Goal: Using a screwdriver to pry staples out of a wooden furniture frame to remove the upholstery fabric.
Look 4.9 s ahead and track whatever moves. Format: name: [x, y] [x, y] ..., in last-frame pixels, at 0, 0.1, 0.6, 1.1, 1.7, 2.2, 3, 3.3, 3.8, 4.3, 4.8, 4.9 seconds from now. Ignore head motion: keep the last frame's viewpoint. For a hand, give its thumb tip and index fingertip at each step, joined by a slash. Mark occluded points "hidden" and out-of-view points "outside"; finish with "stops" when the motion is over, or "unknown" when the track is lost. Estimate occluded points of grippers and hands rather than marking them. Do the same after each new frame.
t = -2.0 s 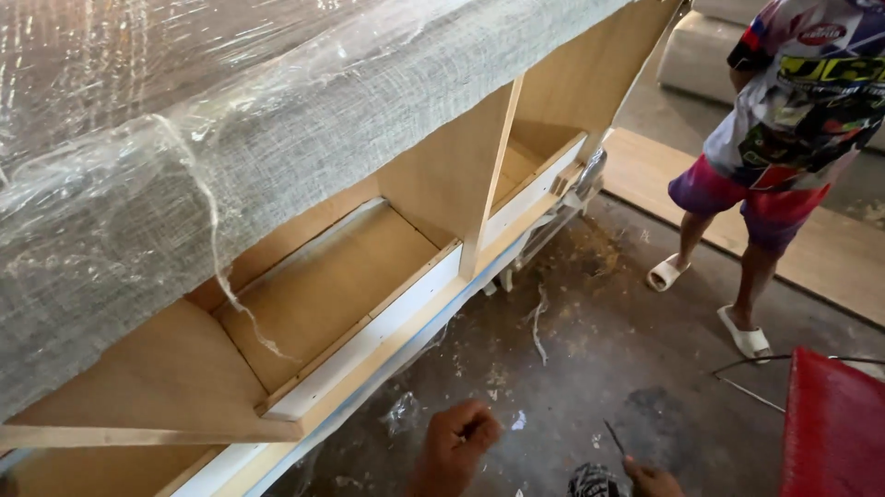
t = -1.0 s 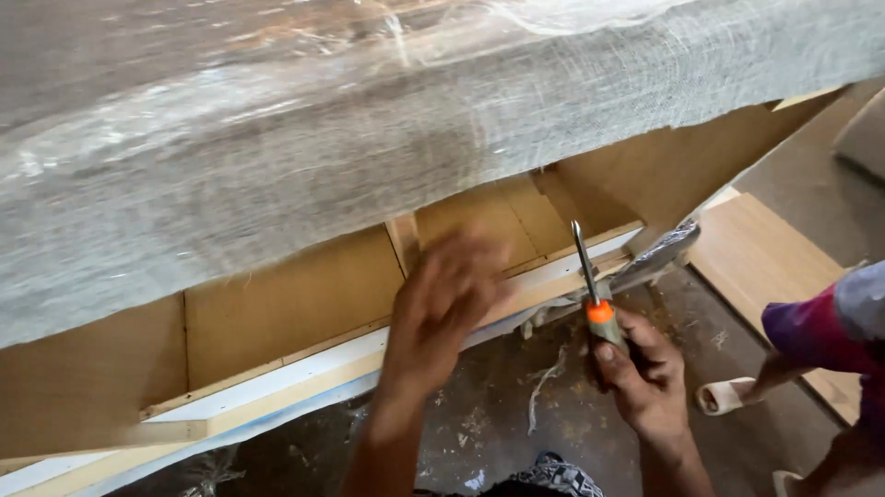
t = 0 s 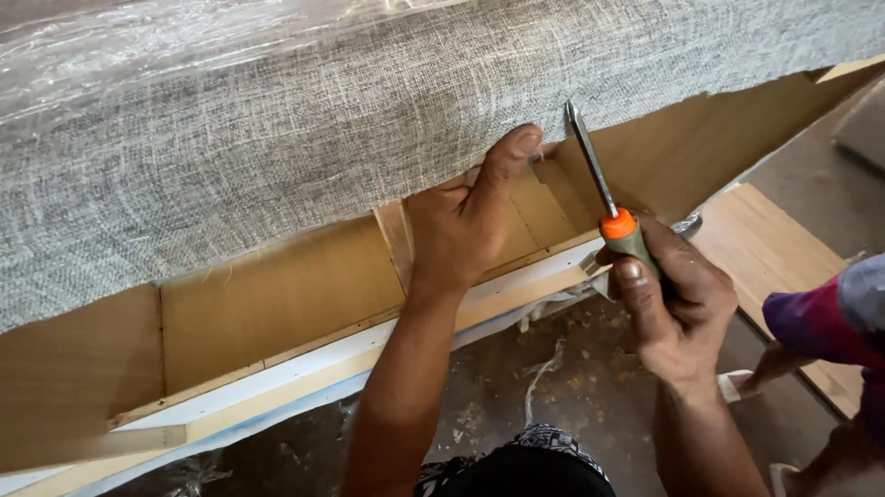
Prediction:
screwdriver with orange and grey handle: [617, 222] [615, 225] [614, 228] [607, 228] [573, 204] [579, 208] [581, 211] [609, 248] [603, 234] [614, 243] [568, 214] [563, 209]
left hand: [523, 149]/[531, 137] [525, 146]/[531, 133] [518, 165]/[524, 142] [527, 141]/[531, 113] [534, 170]/[529, 141] [529, 170]/[531, 144] [525, 160]/[543, 144] [512, 154]/[537, 146] [506, 169]/[535, 156] [521, 179]/[540, 160] [519, 166]/[531, 138] [517, 160]/[530, 130]
right hand: [626, 261]/[618, 221] [633, 264]/[605, 264] [626, 266]/[634, 220] [636, 242]/[591, 228] [591, 224]/[567, 193] [608, 223]/[574, 214] [587, 210]/[536, 226] [614, 284]/[601, 252] [613, 274]/[642, 239] [634, 268]/[647, 249] [559, 244]/[586, 213] [551, 235]/[586, 206]

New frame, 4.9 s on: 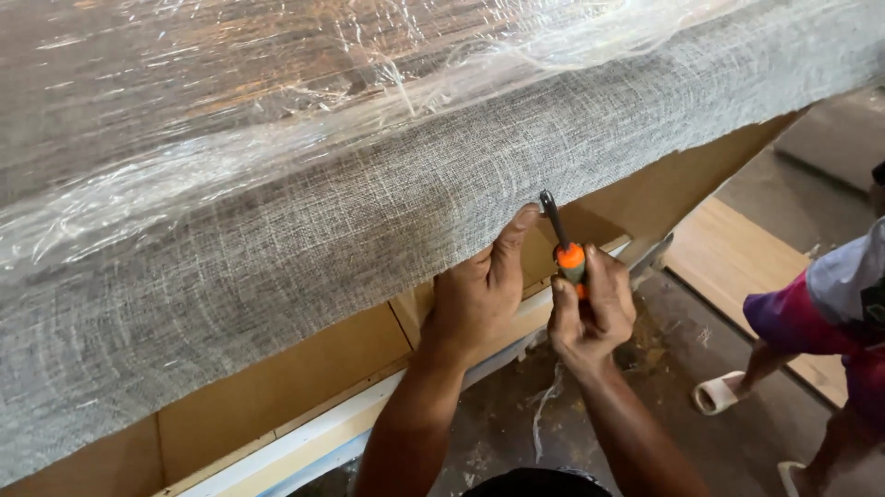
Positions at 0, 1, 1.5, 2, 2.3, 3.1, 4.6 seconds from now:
screwdriver with orange and grey handle: [568, 254] [564, 255] [570, 252] [568, 292] [594, 292] [603, 287] [552, 263]
left hand: [535, 223]/[540, 195] [527, 212]/[533, 194] [532, 207]/[532, 188] [529, 211]/[535, 191] [517, 241]/[536, 216] [518, 239]/[544, 225] [524, 216]/[539, 219]
right hand: [561, 279]/[590, 251] [571, 284]/[584, 245] [584, 278]/[569, 254] [597, 306]/[562, 301] [597, 329]/[621, 294] [610, 313]/[637, 284] [545, 286]/[572, 254]

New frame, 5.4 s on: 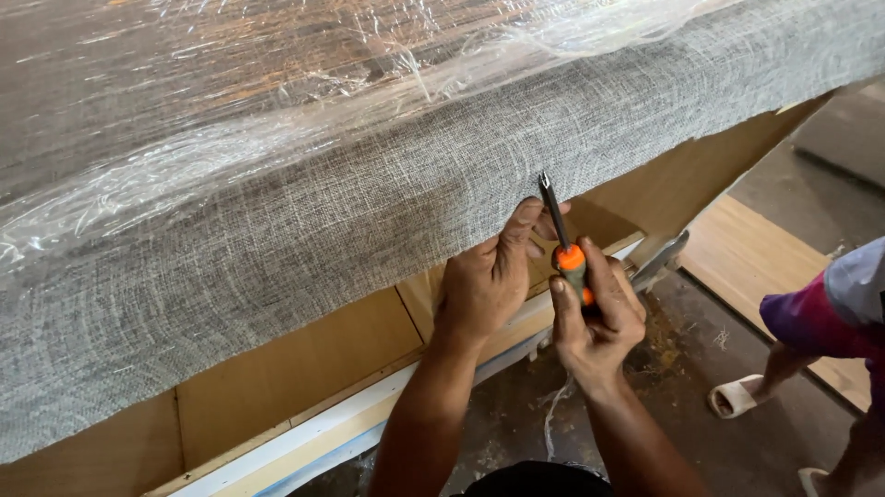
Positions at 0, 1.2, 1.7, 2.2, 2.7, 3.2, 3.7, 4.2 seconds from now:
screwdriver with orange and grey handle: [568, 255] [604, 282] [593, 281] [565, 276] [559, 265] [573, 253] [627, 278] [603, 308]
left hand: [541, 203]/[557, 201] [516, 225]/[522, 195] [523, 223]/[517, 174] [528, 225]/[534, 199] [521, 222]/[531, 208] [511, 224]/[524, 205] [549, 275]/[548, 251] [532, 173]/[524, 201]
right hand: [566, 284]/[589, 249] [597, 314]/[625, 274] [593, 308]/[622, 275] [579, 305]/[565, 259] [558, 297]/[558, 258] [595, 270]/[551, 265] [622, 304]/[611, 279] [602, 331]/[595, 307]

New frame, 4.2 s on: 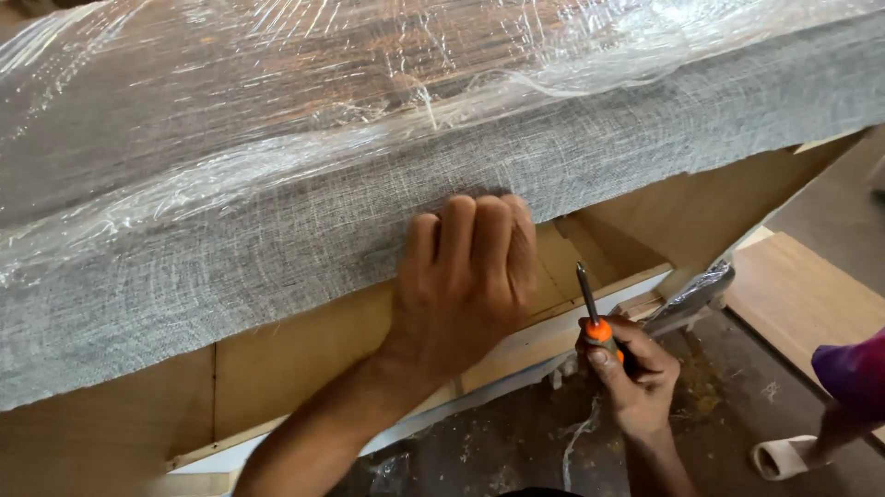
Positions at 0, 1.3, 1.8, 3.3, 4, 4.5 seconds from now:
screwdriver with orange and grey handle: [597, 329] [548, 275] [553, 289] [561, 301] [537, 285] [559, 286]
left hand: [505, 194]/[500, 218] [501, 326]/[495, 299] [504, 290]/[504, 255] [489, 243]/[488, 201] [485, 241]/[503, 212] [497, 226]/[528, 263]
right hand: [594, 351]/[590, 328] [540, 311]/[545, 287] [575, 297]/[530, 305] [569, 330]/[572, 290] [547, 312]/[541, 276] [582, 295]/[553, 312]

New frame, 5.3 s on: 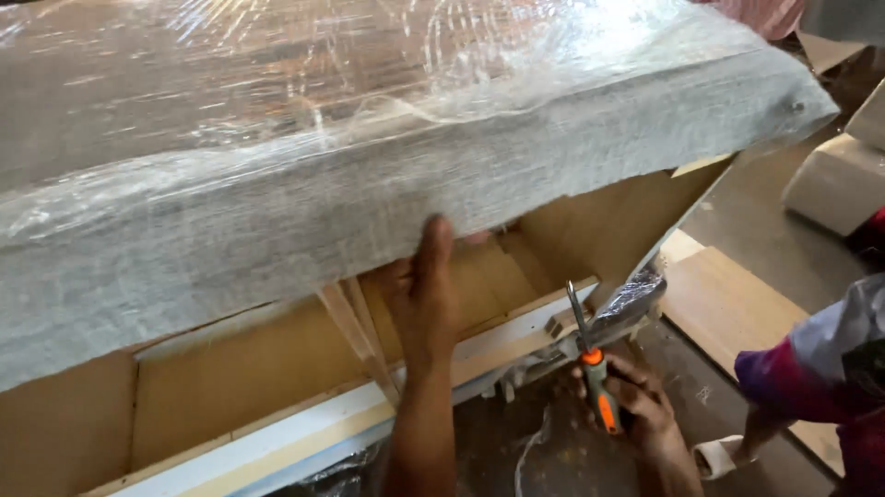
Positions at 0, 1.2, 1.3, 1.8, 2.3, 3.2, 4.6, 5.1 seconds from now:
screwdriver with orange and grey handle: [592, 356] [573, 261] [577, 260] [577, 262] [580, 264] [569, 261] [539, 265] [562, 269]
left hand: [440, 224]/[440, 275] [488, 215]/[493, 206] [485, 216]/[491, 205] [484, 216]/[492, 208] [489, 215]/[491, 206] [494, 228]/[497, 212] [484, 209]/[493, 199] [479, 217]/[483, 206]
right hand: [611, 386]/[582, 362] [575, 286]/[594, 250] [579, 286]/[596, 251] [579, 284]/[599, 252] [586, 283]/[601, 252] [570, 285]/[566, 296] [565, 270]/[505, 275] [569, 294]/[588, 260]

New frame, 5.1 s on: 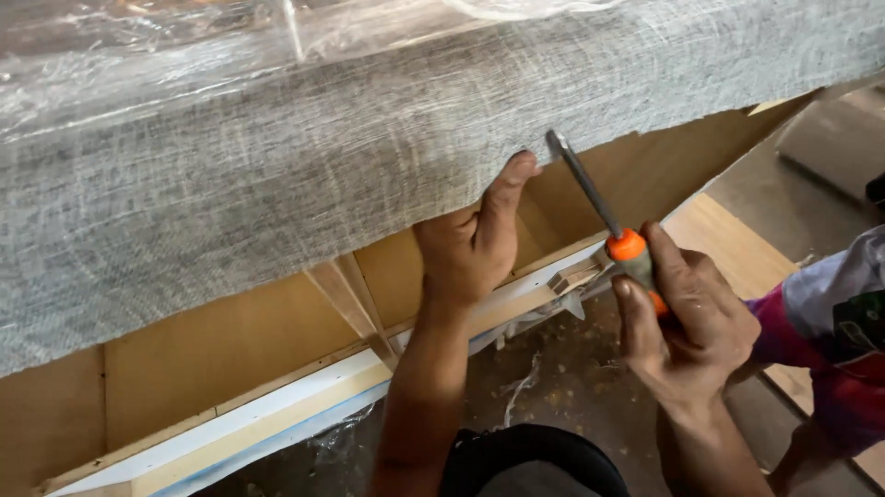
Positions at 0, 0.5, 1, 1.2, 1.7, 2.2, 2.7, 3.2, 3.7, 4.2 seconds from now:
screwdriver with orange and grey handle: [624, 243] [638, 247] [568, 227] [571, 229] [569, 225] [562, 226] [698, 255] [622, 278] [608, 253] [635, 256]
left hand: [525, 175]/[531, 160] [528, 182]/[530, 164] [533, 178]/[527, 146] [529, 170]/[535, 141] [540, 162]/[537, 139] [544, 154]/[539, 146] [552, 174]/[565, 189] [500, 179]/[508, 168] [505, 193]/[507, 176] [517, 198]/[513, 182]
right hand: [630, 274]/[662, 232] [642, 268]/[673, 237] [578, 257]/[566, 217] [571, 257]/[580, 218] [568, 250]/[575, 210] [571, 258]/[545, 229] [688, 287]/[660, 298] [616, 314]/[637, 272] [612, 282]/[645, 243] [640, 273]/[667, 238]

